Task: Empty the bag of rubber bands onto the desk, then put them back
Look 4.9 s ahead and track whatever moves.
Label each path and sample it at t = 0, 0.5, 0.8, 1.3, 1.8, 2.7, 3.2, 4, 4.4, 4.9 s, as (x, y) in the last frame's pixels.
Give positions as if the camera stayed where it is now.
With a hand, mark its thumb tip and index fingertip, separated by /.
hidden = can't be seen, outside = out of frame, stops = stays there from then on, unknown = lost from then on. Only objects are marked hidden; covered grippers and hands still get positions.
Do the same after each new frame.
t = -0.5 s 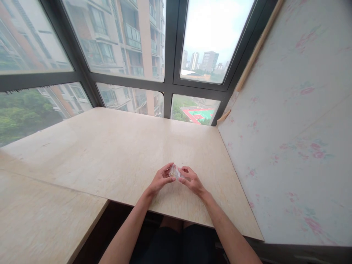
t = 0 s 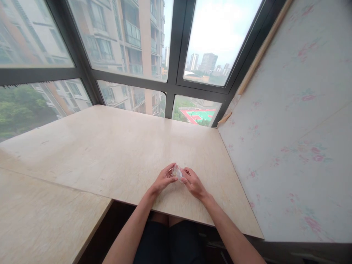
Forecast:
clear plastic box base: (177, 173) (178, 173) (178, 173) (180, 174) (177, 175) (171, 167) (178, 169) (161, 171) (162, 171) (166, 172)
clear plastic box lid: (178, 172) (178, 172) (179, 172) (182, 174) (190, 171) (191, 166) stops
bunch of colored rubber bands: hidden hidden hidden hidden (179, 179) (172, 170) (179, 173) stops
left hand: (178, 178)/(177, 164) (178, 178)/(177, 164) (181, 178)/(178, 164) (181, 179)/(179, 164) (177, 179)/(176, 163) (172, 172)/(171, 160) (171, 175)/(180, 164) (158, 171)/(153, 165) (162, 172)/(157, 166) (170, 176)/(159, 164)
right hand: (183, 179)/(179, 169) (183, 179)/(180, 170) (183, 181)/(180, 170) (187, 180)/(183, 168) (196, 171)/(192, 167) (199, 167)/(198, 166) (198, 170)/(196, 168) (189, 171)/(195, 162) (192, 169)/(195, 160) (198, 167)/(196, 167)

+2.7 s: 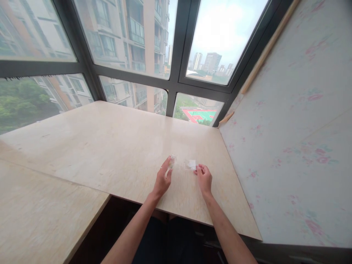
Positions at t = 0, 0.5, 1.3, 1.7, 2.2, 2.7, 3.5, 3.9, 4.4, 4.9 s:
clear plastic box base: (171, 165) (177, 167) (160, 168) (161, 168) (165, 170) (164, 171) (165, 172) (165, 172) (167, 173) (194, 186)
clear plastic box lid: (190, 165) (189, 166) (189, 166) (189, 164) (189, 165) (191, 166) (187, 159) (178, 162) (195, 165) (200, 168)
bunch of colored rubber bands: (171, 168) (179, 171) stops
left hand: (171, 170)/(171, 158) (170, 173)/(180, 162) (157, 169)/(152, 162) (161, 170)/(157, 163) (169, 174)/(159, 162) (168, 174)/(158, 162) (169, 175)/(158, 164) (168, 175)/(158, 164) (172, 177)/(160, 166) (200, 194)/(189, 175)
right hand: (198, 166)/(198, 165) (197, 169)/(196, 167) (188, 170)/(195, 161) (191, 168)/(194, 159) (197, 166)/(195, 166) (197, 163)/(194, 163) (191, 157)/(189, 152) (186, 164)/(182, 157) (199, 164)/(202, 162) (206, 166)/(206, 164)

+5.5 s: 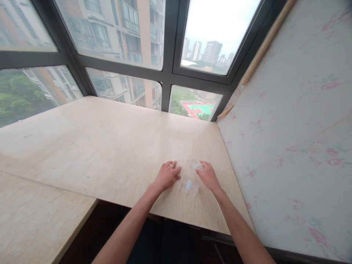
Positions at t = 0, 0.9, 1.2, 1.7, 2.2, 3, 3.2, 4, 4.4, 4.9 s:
clear plastic box base: (190, 186) (190, 186) (190, 186) (184, 187) (161, 162) (183, 174) (189, 180) stops
clear plastic box lid: (197, 167) (197, 166) (197, 166) (197, 166) (197, 166) (197, 166) (197, 166) (203, 158) stops
bunch of colored rubber bands: (173, 169) (131, 156) stops
dark rubber band: hidden hidden hidden (92, 183) (99, 186) stops
left hand: (178, 175)/(180, 169) (125, 146)/(123, 145) (163, 172)/(164, 160) (142, 166)/(140, 159) (129, 174)/(126, 166) (154, 181)/(155, 173) (169, 184)/(168, 173) (189, 179)/(183, 166) (166, 181)/(169, 178) (165, 183)/(169, 181)
right hand: (198, 169)/(199, 162) (199, 173)/(201, 167) (195, 182)/(201, 171) (186, 193)/(188, 175) (163, 167)/(165, 155) (187, 181)/(189, 166) (196, 176)/(200, 163) (206, 164)/(205, 159) (185, 196)/(182, 199) (183, 197)/(182, 195)

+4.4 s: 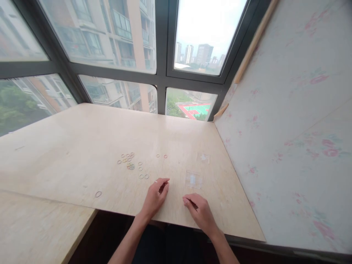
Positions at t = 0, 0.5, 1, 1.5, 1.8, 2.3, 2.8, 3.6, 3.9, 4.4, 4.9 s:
dark rubber band: (98, 194) (98, 194) (99, 197) (109, 182) (130, 165) (141, 173) (153, 158) stops
left hand: (168, 184)/(170, 180) (166, 186)/(170, 184) (102, 194)/(100, 190) (107, 181)/(109, 184) (128, 165)/(129, 168) (140, 174)/(140, 173) (151, 173)/(149, 162) (143, 179)/(144, 179) (144, 180)/(142, 180) (141, 183)/(142, 176) (142, 181)/(143, 176)

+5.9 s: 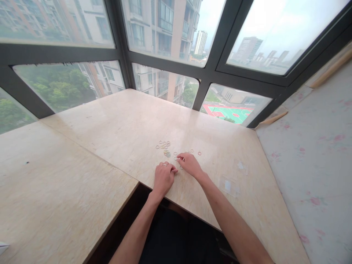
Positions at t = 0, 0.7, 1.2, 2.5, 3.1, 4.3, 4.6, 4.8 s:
green rubber band: (177, 171) (169, 163) (176, 165) (180, 167) (172, 165) stops
green rubber band: (177, 159) (177, 160) (182, 163) (181, 166) (173, 165) stops
left hand: (175, 169)/(174, 171) (169, 163)/(168, 161) (174, 165)/(172, 163) (180, 169)/(178, 167) (172, 167)/(168, 164) stops
right hand: (179, 159)/(176, 159) (179, 159)/(177, 161) (182, 162)/(183, 163) (183, 167)/(182, 166) (183, 158)/(181, 159) (173, 156)/(173, 157) stops

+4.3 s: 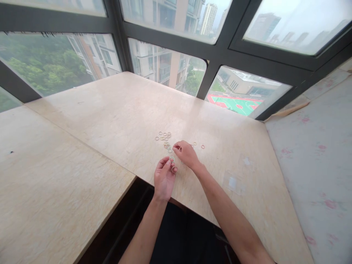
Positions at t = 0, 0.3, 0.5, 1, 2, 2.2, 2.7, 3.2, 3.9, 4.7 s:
green rubber band: (171, 160) (172, 160) (172, 161) (174, 161) (180, 162) (180, 162) (181, 164) (177, 164) (187, 166) (241, 183)
green rubber band: (172, 160) (172, 160) (172, 161) (175, 161) (180, 162) (180, 162) (182, 164) (177, 164) (188, 166) (242, 183)
green rubber band: (170, 150) (170, 151) (171, 150) (178, 150) (181, 161) (181, 161) (183, 161) stops
left hand: (171, 162)/(168, 158) (171, 162)/(168, 158) (171, 163)/(168, 159) (174, 162)/(171, 160) (181, 164)/(176, 160) (181, 164)/(176, 160) (181, 166)/(176, 163) (177, 165)/(173, 162) (187, 168)/(182, 164) (245, 184)/(237, 180)
right hand: (174, 148)/(173, 150) (171, 149)/(170, 151) (172, 148)/(172, 150) (178, 149)/(178, 152) (182, 161)/(181, 162) (182, 162)/(182, 163) (186, 160)/(186, 161) (186, 158)/(184, 159) (200, 167)/(194, 166) (248, 186)/(239, 183)

